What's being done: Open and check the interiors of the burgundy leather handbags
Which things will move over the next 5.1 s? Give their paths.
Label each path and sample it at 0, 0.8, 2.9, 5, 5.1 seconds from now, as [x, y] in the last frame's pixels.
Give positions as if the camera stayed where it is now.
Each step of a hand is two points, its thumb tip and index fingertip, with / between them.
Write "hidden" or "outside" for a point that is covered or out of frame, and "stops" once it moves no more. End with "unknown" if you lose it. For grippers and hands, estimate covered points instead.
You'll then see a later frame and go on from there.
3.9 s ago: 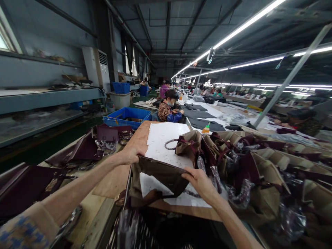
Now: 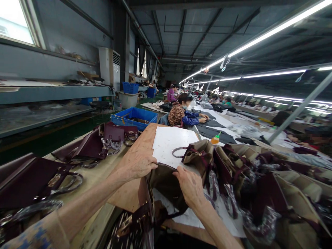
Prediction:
burgundy and tan leather handbag: [163, 199] [166, 200] [177, 189] [170, 195] [169, 194]
left hand: [160, 165]/[159, 163] [169, 169]/[168, 169] [172, 167]/[172, 169] [171, 168]/[169, 172] [171, 168]/[168, 173]

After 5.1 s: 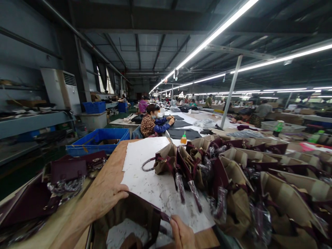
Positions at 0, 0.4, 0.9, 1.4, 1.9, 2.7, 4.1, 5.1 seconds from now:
burgundy and tan leather handbag: [129, 224] [129, 219] [126, 218] [121, 224] [122, 222] [119, 226] stops
left hand: [127, 193]/[127, 199] [126, 193]/[127, 197] [125, 192]/[125, 199] [121, 196]/[120, 200] [125, 189]/[127, 185] [121, 196]/[125, 200] [122, 194]/[125, 199] unknown
right hand: [173, 223]/[168, 225] [175, 217]/[170, 225] [148, 199]/[147, 204] [143, 201]/[145, 206] [131, 195]/[131, 198] [132, 199]/[129, 201] [133, 197]/[130, 200] [130, 197]/[130, 200]

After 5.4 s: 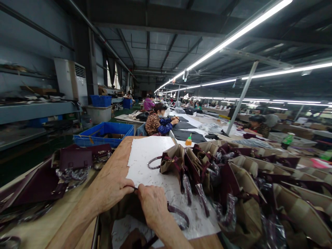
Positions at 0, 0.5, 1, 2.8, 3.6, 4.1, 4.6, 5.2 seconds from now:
burgundy and tan leather handbag: [130, 220] [130, 220] [129, 220] [126, 235] [142, 233] [144, 224] [146, 225] [151, 224]
right hand: [140, 192]/[141, 196] [141, 192]/[141, 195] [140, 191]/[141, 195] [121, 196]/[121, 198] [156, 191]/[159, 198] [155, 189]/[159, 196] [157, 190]/[164, 197] [160, 192]/[163, 197]

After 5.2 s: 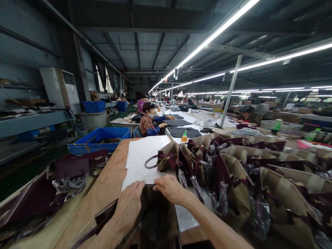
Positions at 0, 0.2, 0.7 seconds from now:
left hand: [136, 192]/[145, 186] [140, 193]/[147, 185] [148, 187]/[148, 192]

